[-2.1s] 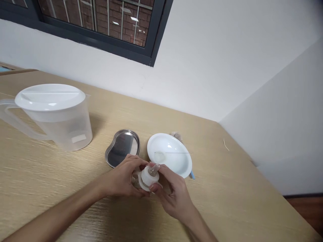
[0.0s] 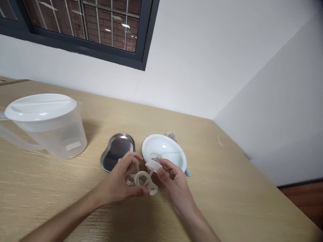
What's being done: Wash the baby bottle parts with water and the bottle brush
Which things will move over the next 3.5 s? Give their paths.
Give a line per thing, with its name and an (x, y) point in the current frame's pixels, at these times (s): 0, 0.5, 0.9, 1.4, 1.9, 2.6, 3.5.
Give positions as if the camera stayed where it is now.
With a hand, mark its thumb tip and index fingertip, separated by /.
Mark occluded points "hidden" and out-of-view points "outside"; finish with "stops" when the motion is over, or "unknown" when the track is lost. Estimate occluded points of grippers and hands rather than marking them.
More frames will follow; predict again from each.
white bottle collar with nipple: (154, 165) (152, 165) (153, 164) (154, 164) (161, 160) (168, 154) hidden
left hand: (147, 191)/(139, 173) (151, 185)/(141, 187) (152, 184)/(138, 189) (152, 182)/(138, 188) (149, 185)/(137, 191) (150, 184)/(139, 190) unknown
right hand: (158, 168)/(151, 161) (159, 168)/(152, 161) (163, 164)/(152, 164) (165, 161)/(154, 166) (173, 157)/(164, 159) (170, 156)/(174, 144) (175, 165)/(173, 162)

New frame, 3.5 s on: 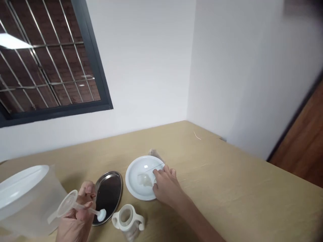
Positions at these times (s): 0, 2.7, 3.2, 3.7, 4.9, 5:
clear pitcher with white lid: (30, 202) (30, 202) (22, 219) outside (96, 225) (97, 228)
right hand: (158, 182)/(156, 180) (198, 140)/(193, 148) (199, 147)/(198, 155) (199, 150)/(199, 159) stops

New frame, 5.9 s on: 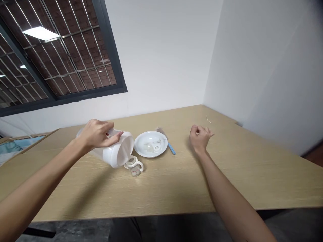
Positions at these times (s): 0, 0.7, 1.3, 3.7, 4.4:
clear pitcher with white lid: (108, 147) (107, 146) (87, 134) (134, 130) (140, 130)
left hand: (119, 133)/(106, 136) (108, 127)/(98, 134) (67, 111)/(64, 119) (148, 115)/(140, 115) (152, 114)/(144, 116)
right hand: (195, 127)/(195, 134) (194, 127)/(194, 134) (193, 126)/(191, 133) (188, 132)/(188, 127) (185, 128)/(186, 137)

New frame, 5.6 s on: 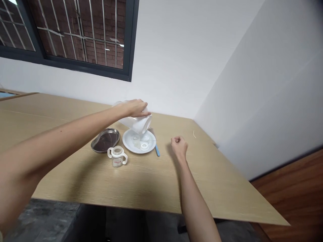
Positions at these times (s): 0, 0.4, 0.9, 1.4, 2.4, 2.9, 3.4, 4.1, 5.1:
clear pitcher with white lid: (135, 120) (121, 119) (142, 126) (122, 118) (138, 123) (125, 121) (139, 122) (125, 121) (132, 126)
left hand: (151, 114)/(143, 110) (141, 111)/(131, 108) (159, 117)/(151, 113) (143, 110)/(134, 108) (154, 112)/(146, 110) (144, 112)/(140, 104) (154, 115)/(150, 107) (144, 112)/(140, 103) (150, 117)/(145, 108)
right hand: (173, 139)/(174, 141) (178, 137)/(175, 139) (172, 136)/(173, 139) (173, 136)/(171, 138) (178, 134)/(183, 143) (180, 137)/(182, 144) (178, 136)/(181, 144) stops

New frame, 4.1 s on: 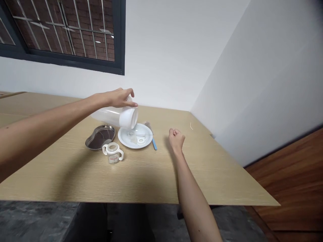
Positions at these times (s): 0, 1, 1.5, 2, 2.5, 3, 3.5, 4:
clear pitcher with white lid: (118, 116) (125, 121) (120, 115) (78, 105) (52, 109) (60, 115) (62, 114) (62, 114)
left hand: (137, 105)/(132, 97) (143, 111)/(138, 102) (134, 104)/(128, 98) (51, 77)/(52, 89) (14, 91)/(13, 98) (28, 99)/(25, 104) unknown
right hand: (172, 130)/(175, 136) (171, 129)/(175, 136) (172, 129)/(175, 136) (170, 129)/(174, 137) (168, 130)/(171, 137) (166, 131)/(169, 138) (165, 131)/(167, 138) (160, 130)/(164, 137)

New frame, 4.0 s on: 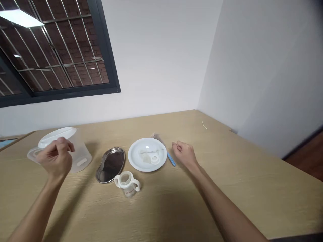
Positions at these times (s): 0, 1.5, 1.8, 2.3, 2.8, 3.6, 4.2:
blue-handled bottle brush: (167, 153) (167, 153) (167, 147) (172, 138) (176, 133) (148, 146) (144, 152)
clear bottle cap: (144, 156) (144, 156) (144, 156) (144, 156) (142, 151) (123, 153) (119, 152)
left hand: (64, 140)/(71, 149) (110, 166)/(109, 170) (110, 167)/(110, 169) (137, 152)/(135, 144) (145, 156)/(146, 148) (120, 156)/(118, 148) (115, 157)/(113, 149)
right hand: (174, 143)/(181, 152) (167, 156)/(172, 159) (171, 152)/(174, 154) (178, 144)/(178, 147) (183, 140)/(182, 142) (160, 152)/(156, 146) (155, 160)/(149, 151)

